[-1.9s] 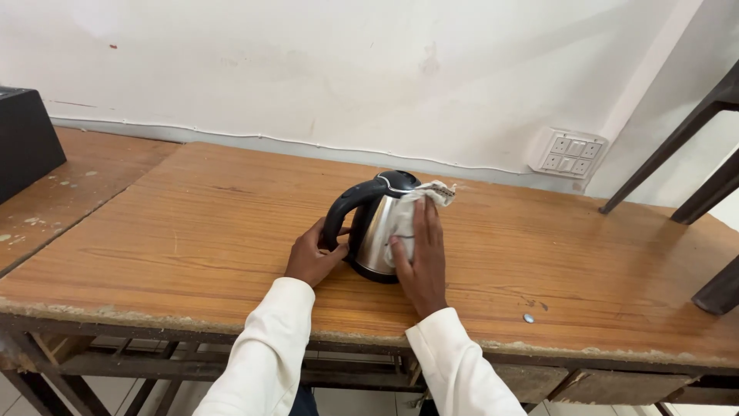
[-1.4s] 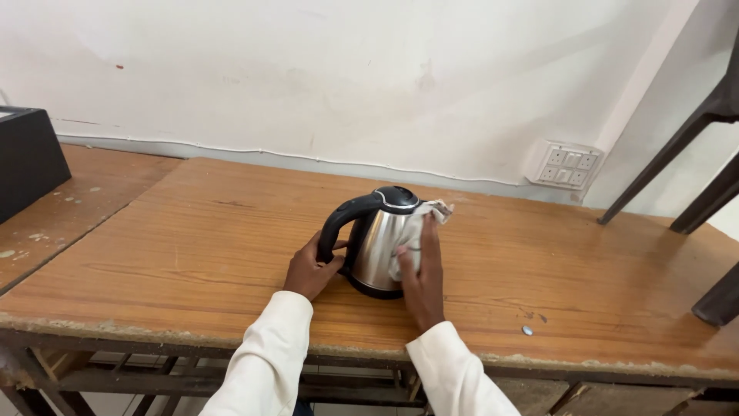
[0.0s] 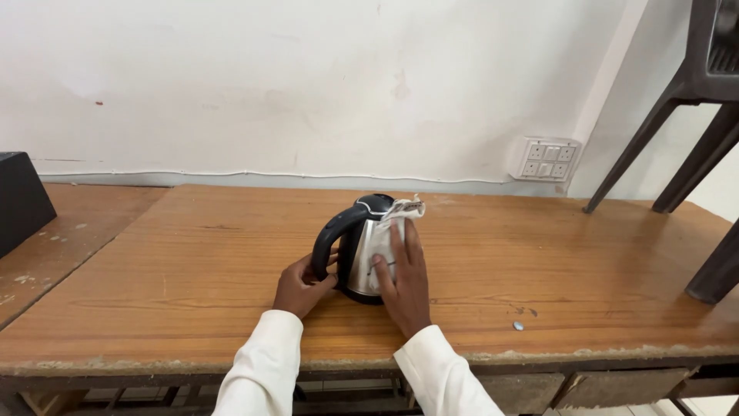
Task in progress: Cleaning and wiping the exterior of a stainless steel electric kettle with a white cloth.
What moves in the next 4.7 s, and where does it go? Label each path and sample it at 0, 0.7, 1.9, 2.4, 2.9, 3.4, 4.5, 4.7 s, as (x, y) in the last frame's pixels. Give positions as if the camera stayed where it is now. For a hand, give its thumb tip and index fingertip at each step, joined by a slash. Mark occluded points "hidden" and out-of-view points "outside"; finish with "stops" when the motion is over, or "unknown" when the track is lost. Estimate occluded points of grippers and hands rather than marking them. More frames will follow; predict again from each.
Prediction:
white cloth: (394, 231) (392, 239) (400, 248) (391, 231) (397, 238) (400, 236) (376, 249) (389, 240)
right hand: (377, 255)/(394, 221) (377, 255)/(403, 220) (398, 252)/(416, 226) (375, 253)/(393, 219) (385, 252)/(406, 218) (388, 248)/(412, 217) (354, 279)/(344, 248) (374, 255)/(391, 220)

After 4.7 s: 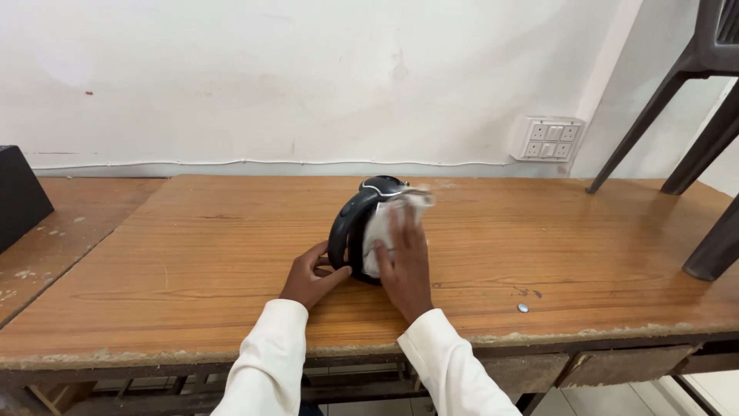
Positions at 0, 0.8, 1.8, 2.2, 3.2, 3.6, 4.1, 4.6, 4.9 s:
stainless steel electric kettle: (372, 229) (350, 230) (381, 254) (379, 254) (361, 244) stops
white cloth: (393, 224) (393, 236) (469, 229) (458, 235) (372, 244) (376, 249) (381, 241) (384, 259) (405, 260)
left hand: (349, 269)/(343, 243) (344, 259)/(309, 224) (367, 307)/(333, 227) (366, 309)/(341, 238) (366, 300)/(322, 226) (365, 302)/(326, 228) (365, 298)/(320, 223) stops
right hand: (378, 240)/(394, 204) (395, 241)/(402, 214) (442, 244)/(484, 214) (427, 230)/(471, 221) (383, 264)/(370, 233) (365, 273)/(354, 271) (375, 260)/(370, 235) (367, 273)/(360, 259) (395, 245)/(396, 236)

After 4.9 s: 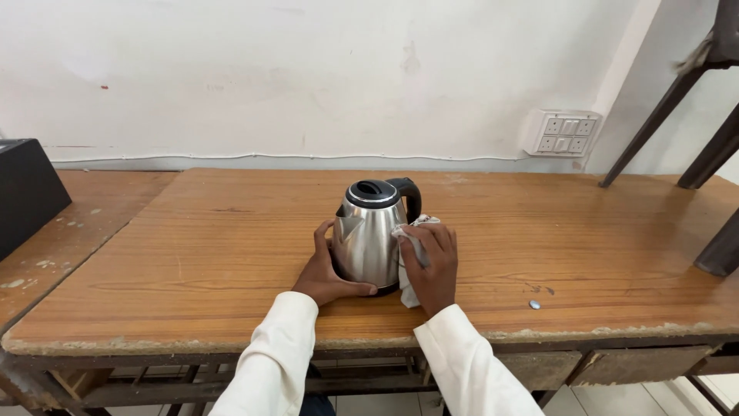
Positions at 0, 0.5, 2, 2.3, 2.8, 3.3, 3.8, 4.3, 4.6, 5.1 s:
white cloth: (413, 254) (402, 259) (401, 278) (403, 276) (397, 281) (415, 270) (420, 251) (419, 239) (421, 242) (423, 222)
right hand: (403, 239)/(404, 230) (389, 251)/(392, 248) (396, 246)/(398, 242) (400, 239)/(402, 234) (390, 248)/(390, 247) (422, 229)/(417, 219) (420, 241)/(425, 219) (422, 244)/(418, 218) (427, 246)/(419, 226) (428, 245)/(419, 213)

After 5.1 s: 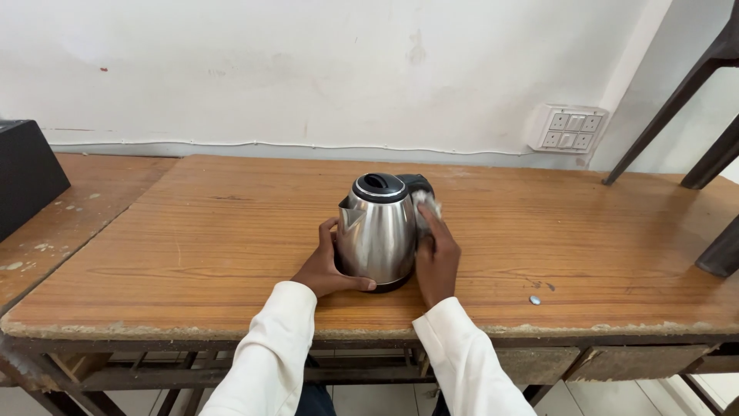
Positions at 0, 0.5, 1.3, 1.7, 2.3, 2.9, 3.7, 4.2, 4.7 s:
white cloth: (425, 215) (425, 215) (423, 205) (424, 203) (423, 212) (419, 253) (423, 218) (424, 216) (398, 243)
right hand: (429, 238)/(421, 206) (427, 241)/(419, 207) (422, 239)/(415, 202) (426, 231)/(419, 199) (423, 236)/(418, 206) (430, 246)/(420, 239) (426, 236)/(417, 213) (425, 237)/(416, 212) (369, 265)/(362, 254)

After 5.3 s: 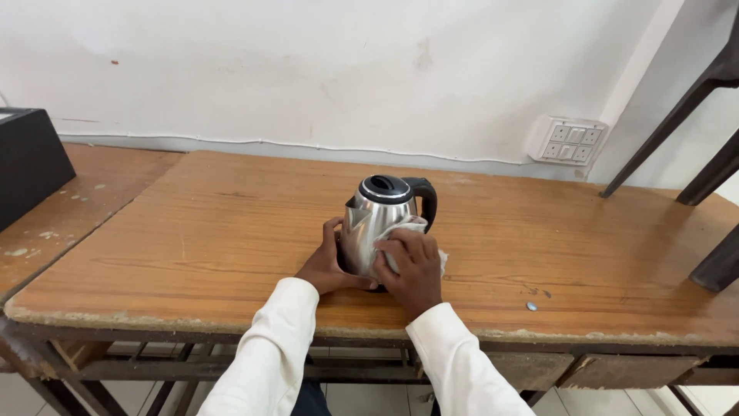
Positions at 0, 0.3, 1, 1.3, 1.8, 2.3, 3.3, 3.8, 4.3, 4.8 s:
white cloth: (405, 240) (410, 245) (412, 237) (412, 237) (400, 247) (396, 251) (387, 241) (385, 240) (387, 229) (385, 230)
right hand: (381, 253)/(381, 246) (387, 260)/(386, 256) (392, 249)/(387, 241) (390, 252)/(387, 251) (378, 254)/(375, 247) (363, 272)/(352, 260) (362, 262)/(352, 242) (365, 259)/(357, 231) (372, 252)/(372, 225) (380, 249)/(375, 223)

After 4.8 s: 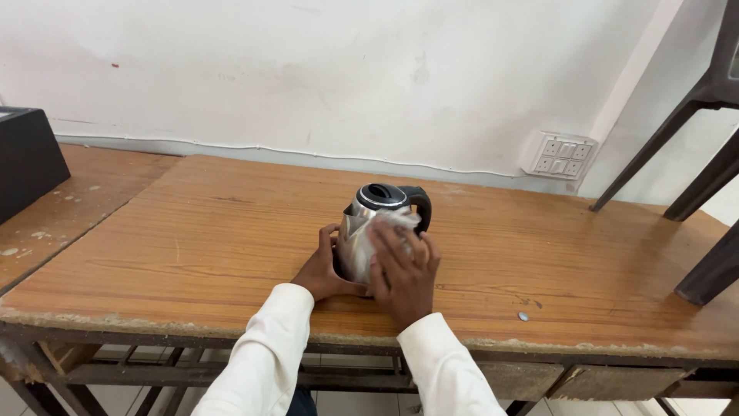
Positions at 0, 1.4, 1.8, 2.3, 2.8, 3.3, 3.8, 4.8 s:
stainless steel electric kettle: (376, 237) (379, 238) (375, 241) (401, 230) (388, 229) (378, 243) (376, 242) (387, 258)
white cloth: (381, 238) (381, 247) (411, 228) (445, 230) (432, 234) (422, 230) (422, 243) (425, 288)
left hand: (369, 292)/(340, 225) (371, 292)/(343, 228) (371, 293)/(339, 226) (373, 286)/(343, 224) (369, 275)/(334, 224) (371, 306)/(346, 221) (375, 298)/(345, 219) (354, 251)/(342, 249)
right hand: (375, 256)/(371, 231) (370, 261)/(357, 244) (402, 246)/(409, 236) (435, 238)/(446, 225) (432, 239)/(433, 227) (423, 241)/(425, 228) (439, 243)/(429, 229) (436, 250)/(434, 245)

